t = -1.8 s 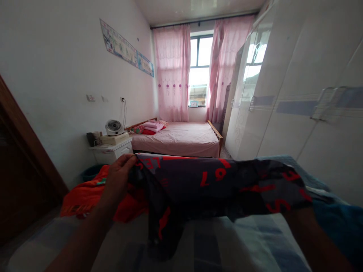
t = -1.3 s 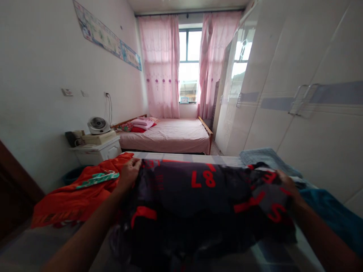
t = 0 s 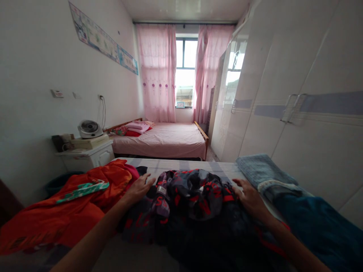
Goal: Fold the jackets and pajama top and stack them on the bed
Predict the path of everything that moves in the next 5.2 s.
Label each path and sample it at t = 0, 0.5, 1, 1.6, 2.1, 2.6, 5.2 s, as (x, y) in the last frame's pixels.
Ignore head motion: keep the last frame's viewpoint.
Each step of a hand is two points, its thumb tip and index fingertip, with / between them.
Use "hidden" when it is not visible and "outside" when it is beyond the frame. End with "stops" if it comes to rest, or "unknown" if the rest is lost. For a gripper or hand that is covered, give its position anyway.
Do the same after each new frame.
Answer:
black jacket with red lettering: (201, 215) (204, 221) (199, 236) (196, 222) (196, 224) (194, 201) (197, 230)
left hand: (155, 176)/(153, 174) (147, 202)/(146, 210) (137, 222)/(139, 226) (157, 198)/(160, 188) (170, 187)/(166, 183) (162, 146)/(162, 147) (117, 270)/(124, 257)
right hand: (235, 185)/(232, 181) (246, 247)/(237, 238) (267, 249)/(254, 235) (205, 156)/(201, 154) (221, 187)/(223, 184) (222, 153)/(222, 152) (301, 264)/(294, 253)

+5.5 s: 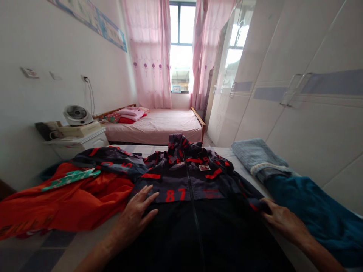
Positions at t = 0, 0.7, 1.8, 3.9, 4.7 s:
black jacket with red lettering: (192, 206) (190, 194) (190, 199) (190, 199) hidden
left hand: (155, 210)/(158, 195) (150, 168)/(153, 165) (177, 166)/(178, 158) (108, 175)/(108, 170) unknown
right hand: (259, 208)/(258, 203) (265, 157)/(267, 146) (204, 163)/(203, 156) (185, 194)/(183, 181) (183, 196)/(182, 186)

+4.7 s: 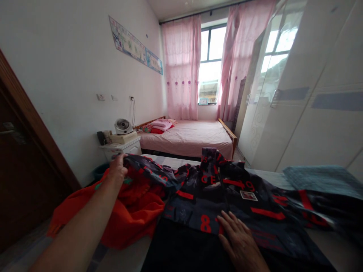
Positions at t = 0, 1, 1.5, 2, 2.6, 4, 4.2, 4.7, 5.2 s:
black jacket with red lettering: hidden (222, 224) (219, 223) (227, 231) (232, 233) (237, 238) (231, 233) (231, 227) (223, 228)
right hand: (220, 235)/(216, 218) (233, 185)/(229, 171) (246, 205)/(239, 188) (252, 243)/(245, 224) (286, 236)/(276, 224) (356, 186)/(358, 198) (266, 176)/(264, 185) (258, 238)/(247, 232) (261, 222)/(258, 209)

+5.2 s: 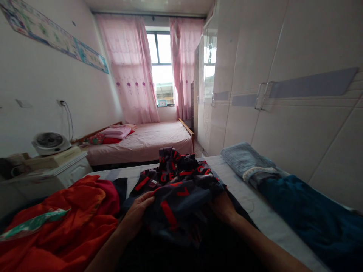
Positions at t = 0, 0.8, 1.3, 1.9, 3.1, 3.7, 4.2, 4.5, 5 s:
black jacket with red lettering: (180, 215) (181, 219) (175, 215) (188, 213) (179, 196) (171, 191) (173, 193) (170, 191) (175, 203)
left hand: (157, 199)/(161, 197) (159, 237)/(166, 219) (150, 237)/(165, 226) (195, 185)/(204, 181) (185, 206)/(187, 193) (186, 206)/(186, 193) (186, 207)/(186, 193) (186, 207)/(186, 193) (187, 217)/(191, 215)
right hand: (206, 197)/(205, 188) (230, 197)/(220, 195) (191, 176)/(191, 177) (226, 186)/(220, 184) (196, 154)/(196, 156) (183, 156)/(181, 156) (174, 152)/(174, 153) (182, 162)/(180, 162) (191, 183)/(192, 183)

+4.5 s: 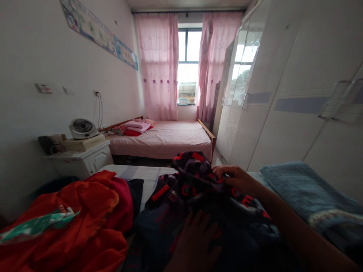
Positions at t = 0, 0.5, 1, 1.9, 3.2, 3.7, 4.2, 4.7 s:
black jacket with red lettering: (199, 218) (201, 235) (200, 240) (197, 230) outside outside outside outside
left hand: (222, 252)/(220, 225) outside (233, 264)/(236, 248) outside/(230, 245) outside unknown
right hand: (220, 181)/(217, 180) (228, 212)/(227, 211) (247, 210)/(236, 195) (207, 182)/(207, 176) outside outside outside/(335, 266) outside/(215, 236)

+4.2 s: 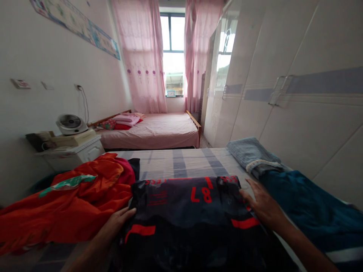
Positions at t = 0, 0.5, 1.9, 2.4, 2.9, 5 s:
black jacket with red lettering: (190, 222) (189, 217) (231, 218) (228, 218) (231, 213) hidden
left hand: (143, 208)/(143, 209) (143, 201)/(150, 200) outside/(261, 261) (204, 211)/(196, 198) (213, 207)/(222, 219) unknown
right hand: (240, 188)/(242, 178) (185, 191)/(188, 178) (209, 187)/(207, 176) (250, 209)/(260, 197) (254, 210)/(242, 204) (222, 185)/(220, 183)

